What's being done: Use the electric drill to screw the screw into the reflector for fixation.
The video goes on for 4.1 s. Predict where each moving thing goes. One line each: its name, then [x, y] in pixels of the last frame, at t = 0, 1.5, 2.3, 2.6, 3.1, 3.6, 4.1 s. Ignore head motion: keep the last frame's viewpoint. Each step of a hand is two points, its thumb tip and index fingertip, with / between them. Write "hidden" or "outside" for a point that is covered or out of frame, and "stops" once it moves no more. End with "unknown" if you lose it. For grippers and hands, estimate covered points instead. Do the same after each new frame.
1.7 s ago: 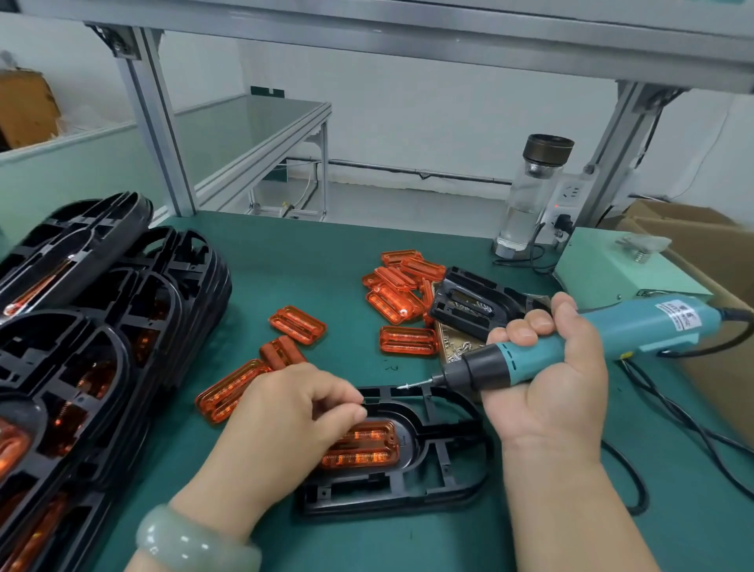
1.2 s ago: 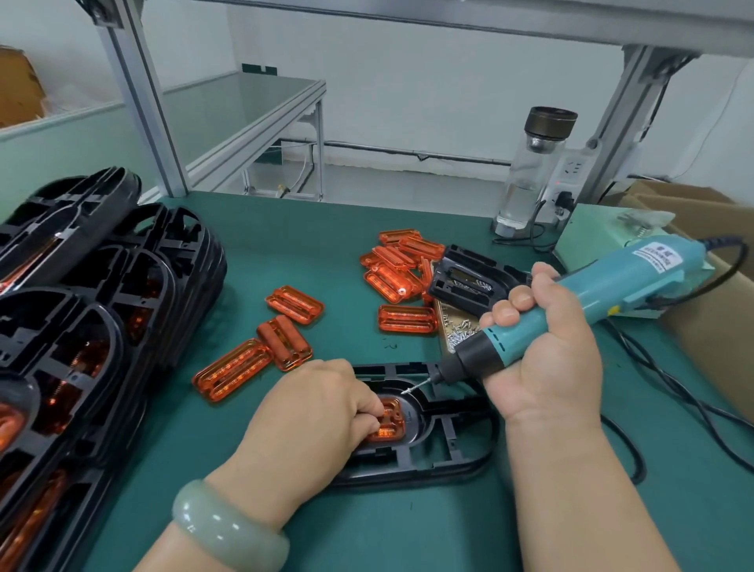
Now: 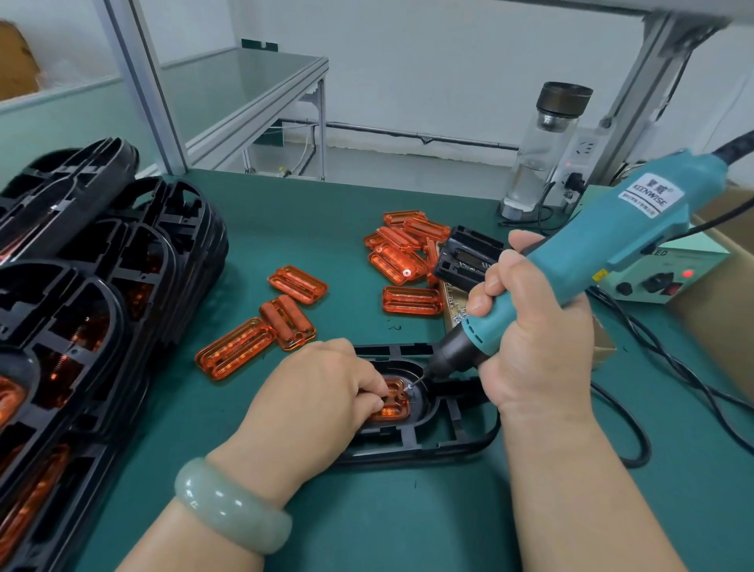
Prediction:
teal electric screwdriver: [583, 254] [550, 222] [549, 227] [551, 226] [567, 237] [569, 239] [609, 255]
right hand: [495, 258]/[507, 241] [443, 263]/[451, 233] [433, 266]/[451, 218] [443, 267]/[457, 251] [453, 272]/[467, 243] [455, 275]/[470, 246] [521, 251]/[533, 228]

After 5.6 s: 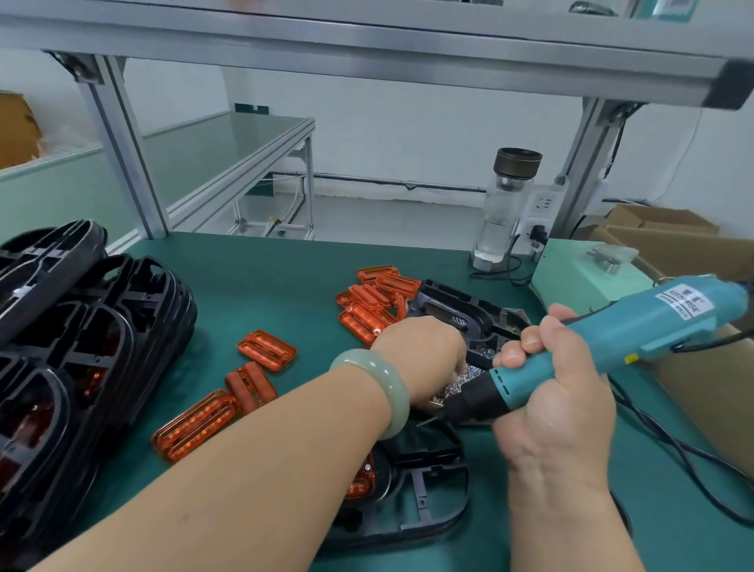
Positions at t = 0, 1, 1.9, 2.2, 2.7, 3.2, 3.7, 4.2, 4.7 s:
teal electric screwdriver: [601, 341] [597, 341] [563, 359] [545, 369] [532, 372] [527, 375] [528, 373] [538, 368] [539, 364]
small silver screw: hidden hidden [303, 378] [312, 385] [328, 397] [346, 411] [351, 412] stops
left hand: [452, 363]/[466, 366] [456, 365]/[468, 348] [305, 392]/[311, 365] [307, 386]/[307, 381] [324, 405]/[332, 384] [345, 413]/[364, 412] [346, 416]/[364, 417] [346, 405]/[363, 400] [343, 409]/[356, 433]
right hand: [534, 316]/[549, 311] [531, 316]/[545, 312] [525, 319]/[537, 323] [514, 320]/[525, 329] [508, 324]/[515, 335] [510, 321]/[515, 339] [505, 322]/[511, 336] [504, 321]/[516, 327] [499, 323]/[512, 323]

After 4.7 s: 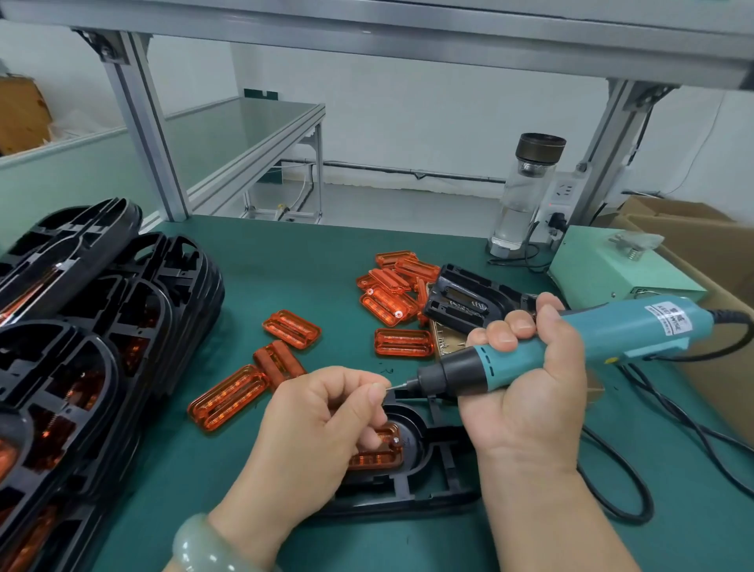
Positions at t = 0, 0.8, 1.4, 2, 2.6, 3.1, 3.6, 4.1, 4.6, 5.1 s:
teal electric screwdriver: [571, 342] [570, 346] [571, 347] [556, 350] [566, 336] [542, 327] [532, 320] [525, 315] [487, 293] [468, 286]
black plastic base with orange reflector: [395, 456] [395, 456] [395, 456] [395, 456] [396, 454] [429, 465] stops
small silver screw: [389, 389] [390, 390] [381, 389] [391, 390] [382, 406] [376, 435] [374, 449] [373, 452] [366, 458] [363, 457]
left hand: [376, 383]/[390, 406] [386, 398]/[394, 384] [369, 390]/[370, 366] [388, 396]/[390, 382] [336, 459]/[339, 419] [386, 474]/[385, 420] [386, 476]/[382, 422] [386, 477]/[382, 421] [392, 476]/[387, 422] [392, 467]/[386, 420]
right hand: [532, 303]/[545, 303] [543, 307]/[549, 304] [544, 305]/[552, 306] [526, 305]/[535, 309] [517, 304]/[531, 305] [477, 309]/[489, 300] [459, 318]/[470, 304] [449, 321]/[461, 305] [397, 328]/[399, 297] [391, 323]/[390, 301]

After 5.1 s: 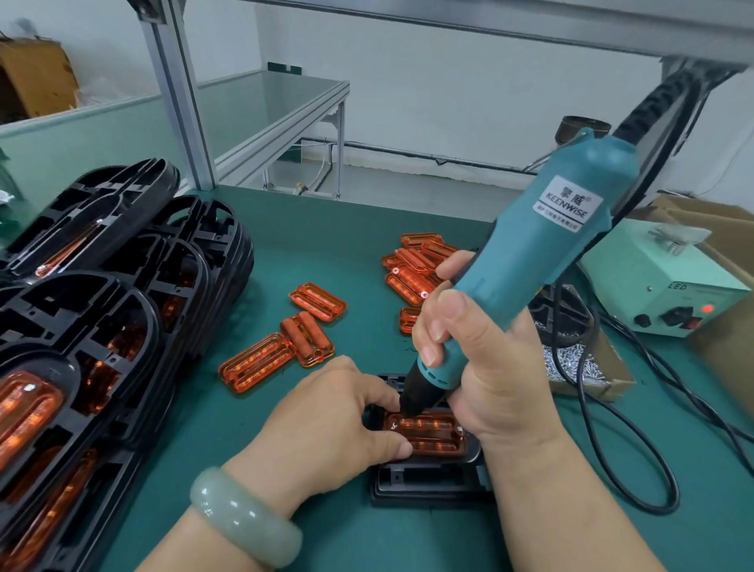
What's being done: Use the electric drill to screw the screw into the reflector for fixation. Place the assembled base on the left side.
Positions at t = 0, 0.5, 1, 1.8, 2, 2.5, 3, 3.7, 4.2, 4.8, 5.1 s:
teal electric screwdriver: [522, 259] [531, 269] [526, 275] [612, 290] [605, 293] [624, 306] [629, 320] [596, 323] [564, 322] [541, 338] [544, 366]
black plastic base with orange reflector: [450, 440] [451, 441] [452, 442] [452, 442] [449, 440] [423, 430] [389, 403] [298, 351] [251, 353] stops
left hand: [419, 439]/[413, 394] [421, 438]/[410, 394] [419, 440]/[405, 393] [420, 441]/[409, 395] [411, 438]/[401, 390] [420, 388]/[424, 340] [369, 339]/[381, 297] [253, 333]/[267, 313] [389, 390]/[391, 337] [353, 391]/[364, 350] [360, 379]/[375, 357]
right hand: [438, 293]/[437, 272] [445, 302]/[441, 259] [440, 295]/[458, 277] [561, 262]/[542, 248] [552, 277]/[547, 260] [606, 273]/[590, 263] [660, 275]/[619, 264] [604, 276]/[580, 272] [553, 281]/[532, 277] [591, 280]/[511, 288] [586, 314]/[510, 319]

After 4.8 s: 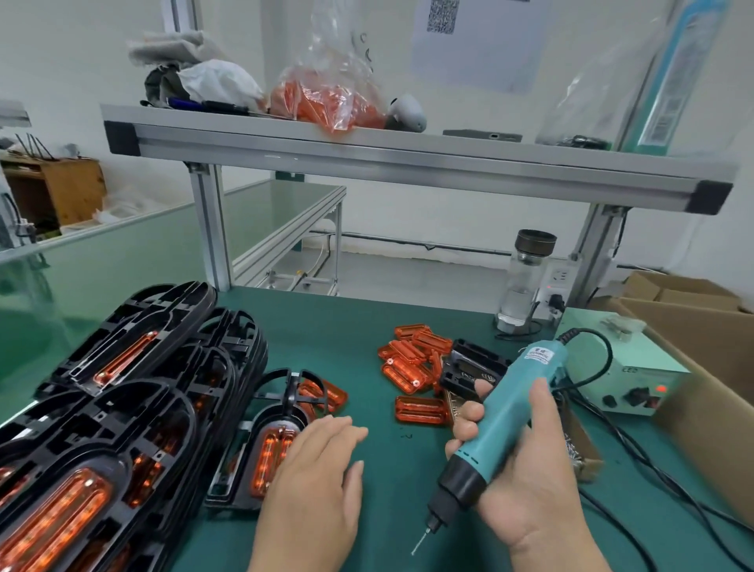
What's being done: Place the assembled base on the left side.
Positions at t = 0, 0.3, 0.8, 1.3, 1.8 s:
teal electric screwdriver: [504, 422] [510, 447] [542, 471] [556, 476] [657, 513]
left hand: [353, 477]/[363, 438] [359, 464]/[372, 443] [353, 478]/[370, 451] [350, 490]/[367, 454] [351, 489]/[368, 456]
right hand: [533, 374]/[478, 379] [537, 400]/[479, 406] [541, 429]/[499, 446] [553, 445]/[512, 444] [641, 519]/[632, 522]

